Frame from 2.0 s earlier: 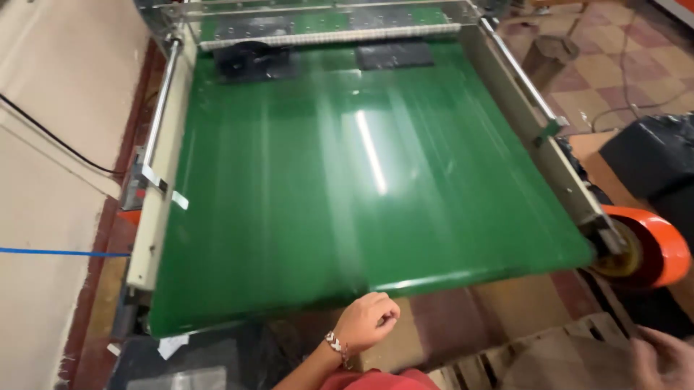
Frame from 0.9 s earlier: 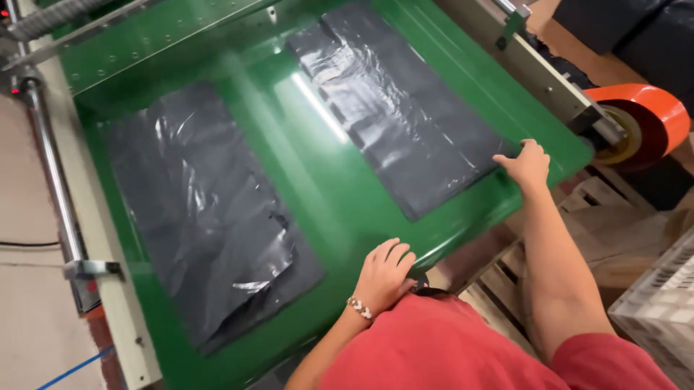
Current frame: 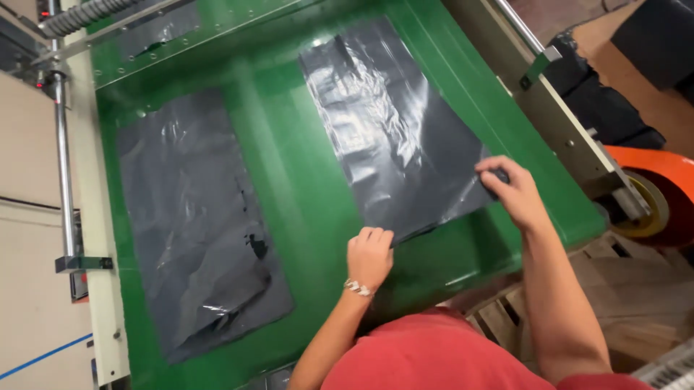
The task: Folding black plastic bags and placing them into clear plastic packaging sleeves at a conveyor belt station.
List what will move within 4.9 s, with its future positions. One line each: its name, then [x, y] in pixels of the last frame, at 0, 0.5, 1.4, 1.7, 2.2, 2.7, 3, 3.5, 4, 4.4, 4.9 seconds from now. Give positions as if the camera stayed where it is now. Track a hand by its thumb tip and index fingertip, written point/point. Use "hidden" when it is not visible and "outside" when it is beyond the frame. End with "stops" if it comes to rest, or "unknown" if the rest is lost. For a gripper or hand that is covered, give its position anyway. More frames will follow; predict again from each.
black plastic bag: [393, 132] [397, 164] [381, 145] [382, 139] [379, 172] [387, 187] [409, 209] [423, 210] stops
left hand: [393, 249]/[391, 238] [347, 227]/[339, 222] [334, 147]/[314, 139] [404, 173]/[392, 159] [359, 197]/[355, 188] [359, 241]/[357, 225] [403, 248]/[403, 244] [389, 216]/[379, 212] [259, 263]/[231, 249] [259, 290]/[258, 285] [231, 250]/[203, 234]
right hand: [483, 179]/[476, 164] [456, 198]/[465, 186] [399, 114]/[406, 89] [396, 116]/[396, 103] [438, 194]/[426, 188] [402, 230]/[382, 201] [405, 270]/[392, 259] [447, 219]/[453, 227] [294, 247]/[293, 234] [252, 250]/[261, 228] [255, 256]/[267, 242]

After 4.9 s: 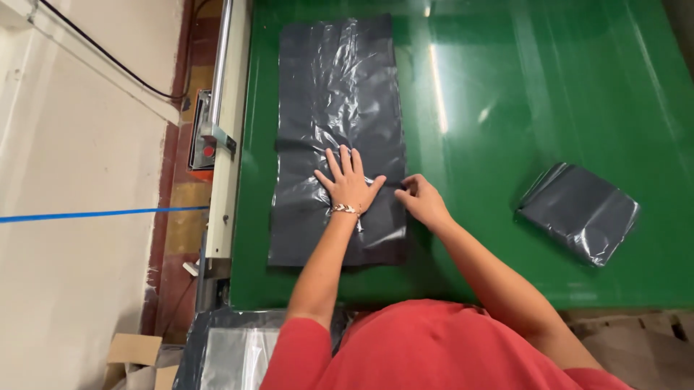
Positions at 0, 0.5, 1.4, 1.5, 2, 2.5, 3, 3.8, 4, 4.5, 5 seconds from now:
black plastic bag: [339, 141] [345, 143] [340, 147] [339, 148] [367, 181] [391, 174] [385, 168] [382, 185] stops
left hand: [381, 178]/[355, 153] [391, 257]/[370, 206] [389, 264]/[372, 211] [388, 265]/[370, 210] [299, 287]/[303, 276] [322, 141]/[319, 146] [323, 122]/[311, 122] [295, 185]/[330, 163] [312, 173]/[330, 169] [396, 180]/[390, 156] [364, 236]/[347, 200]
right hand: [393, 194]/[402, 185] [403, 190]/[417, 177] [381, 191]/[404, 180] [378, 205]/[403, 180] [440, 236]/[429, 225] [450, 155]/[455, 154] [411, 106]/[416, 74] [433, 180]/[429, 174] [441, 195]/[431, 191] [376, 186]/[375, 155] [425, 174]/[433, 141]

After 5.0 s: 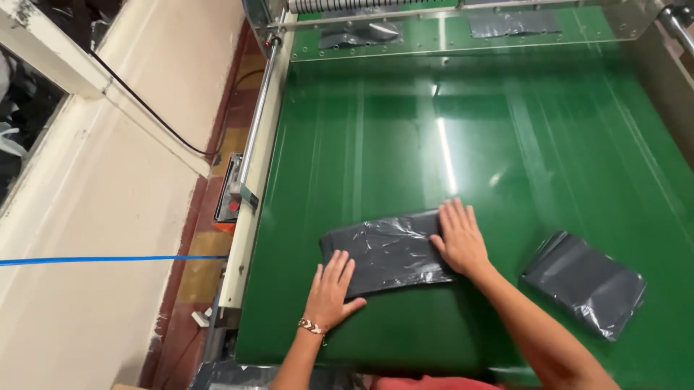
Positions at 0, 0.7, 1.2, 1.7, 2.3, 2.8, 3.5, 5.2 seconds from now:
black plastic bag: [583, 284] [583, 284] [583, 284] [574, 286] [515, 293] [409, 279] [402, 308] [368, 306]
black plastic bag: [390, 252] [410, 277] [412, 276] [400, 275] [400, 275] hidden hidden hidden
left hand: [367, 299]/[353, 262] [380, 271]/[370, 281] [391, 262]/[369, 255] [517, 275]/[499, 252] [493, 277]/[480, 260] [393, 253]/[368, 255] [380, 307]/[359, 290] outside
right hand: [427, 241]/[434, 211] [435, 290]/[430, 292] [599, 275]/[629, 263] [586, 284]/[608, 289] [527, 301]/[527, 265] [425, 273]/[411, 245] [411, 298]/[401, 283] outside

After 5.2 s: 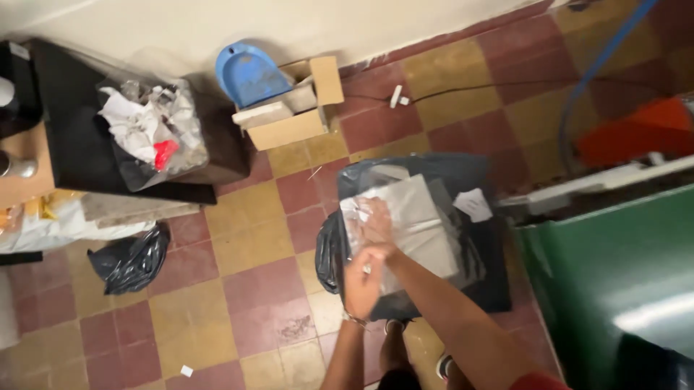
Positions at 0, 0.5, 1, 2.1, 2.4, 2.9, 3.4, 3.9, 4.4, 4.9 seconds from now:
clear plastic sleeve: [382, 233] [382, 234] [381, 231] [401, 242] [408, 244] [416, 246] [604, 339] outside outside outside
left hand: [376, 252]/[384, 252] [377, 260]/[390, 257] [378, 260]/[384, 256] [352, 210]/[343, 210] [350, 209]/[347, 209] [350, 212]/[346, 211] [467, 211]/[451, 196] [486, 217]/[464, 194] [473, 210]/[463, 201] [500, 260]/[502, 254]
right hand: [371, 209]/[369, 199] [372, 207]/[375, 213] [352, 208]/[354, 211] [358, 205]/[358, 203] [359, 214]/[359, 214] [367, 214]/[369, 214] [551, 280]/[574, 244] outside outside outside

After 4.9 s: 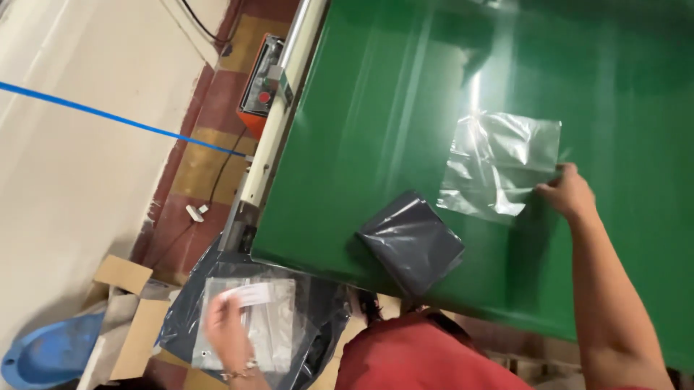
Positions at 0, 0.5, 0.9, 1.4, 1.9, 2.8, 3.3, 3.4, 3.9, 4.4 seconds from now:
black plastic bag: [412, 245] [411, 246] [408, 243] [455, 262] [555, 287] [548, 251] [553, 245] [554, 244] [536, 237] [525, 241]
clear plastic sleeve: [501, 166] [531, 164] [531, 164] [531, 164] [526, 160] [518, 163] [511, 162] [513, 162] [525, 159] [538, 166]
white paper label: [247, 295] [414, 247] [412, 243] [457, 265] [573, 286] [560, 250] [565, 242] [566, 242] [546, 233] [534, 233]
left hand: [238, 296]/[235, 291] [413, 235]/[408, 233] [413, 232]/[392, 196] [466, 256]/[466, 224] [523, 210]/[519, 194] [545, 212]/[537, 195] [536, 202]/[536, 190] [542, 198]/[538, 196] [569, 187]/[567, 185] [593, 194]/[586, 197]
right hand: [535, 185]/[553, 166] [420, 251]/[425, 232] [423, 252]/[442, 218] [458, 268]/[471, 231] [576, 295]/[580, 287] [562, 251]/[567, 248] [569, 244]/[578, 236] [573, 246]/[583, 234] [554, 241]/[574, 218] [542, 234]/[548, 216]

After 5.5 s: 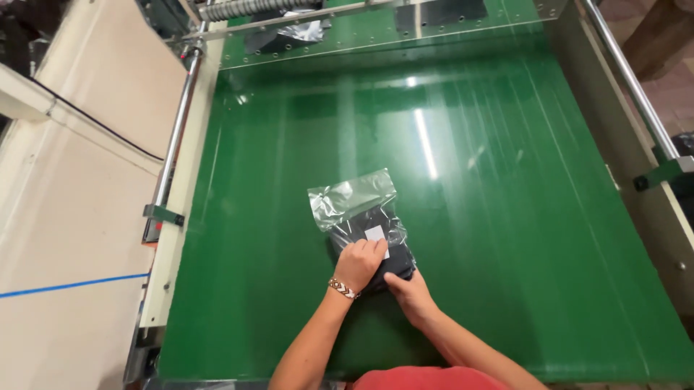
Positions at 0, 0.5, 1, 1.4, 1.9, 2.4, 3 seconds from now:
black plastic bag: [372, 247] [331, 236] [352, 249] [347, 246] [337, 241] [433, 280] outside
clear plastic sleeve: [358, 217] [330, 234] [350, 247] [347, 244] [340, 239] [435, 285] outside
white paper label: [376, 239] [340, 228] [358, 233] [350, 230] [341, 232] [447, 268] outside
left hand: [377, 246]/[379, 245] [319, 276]/[311, 263] [187, 232]/[165, 229] [190, 232]/[170, 236] [332, 299]/[320, 259] outside outside
right hand: [386, 274]/[390, 253] [367, 248]/[366, 241] [373, 259]/[374, 259] [365, 260]/[373, 251] [359, 259]/[364, 254] [468, 323]/[460, 333] outside

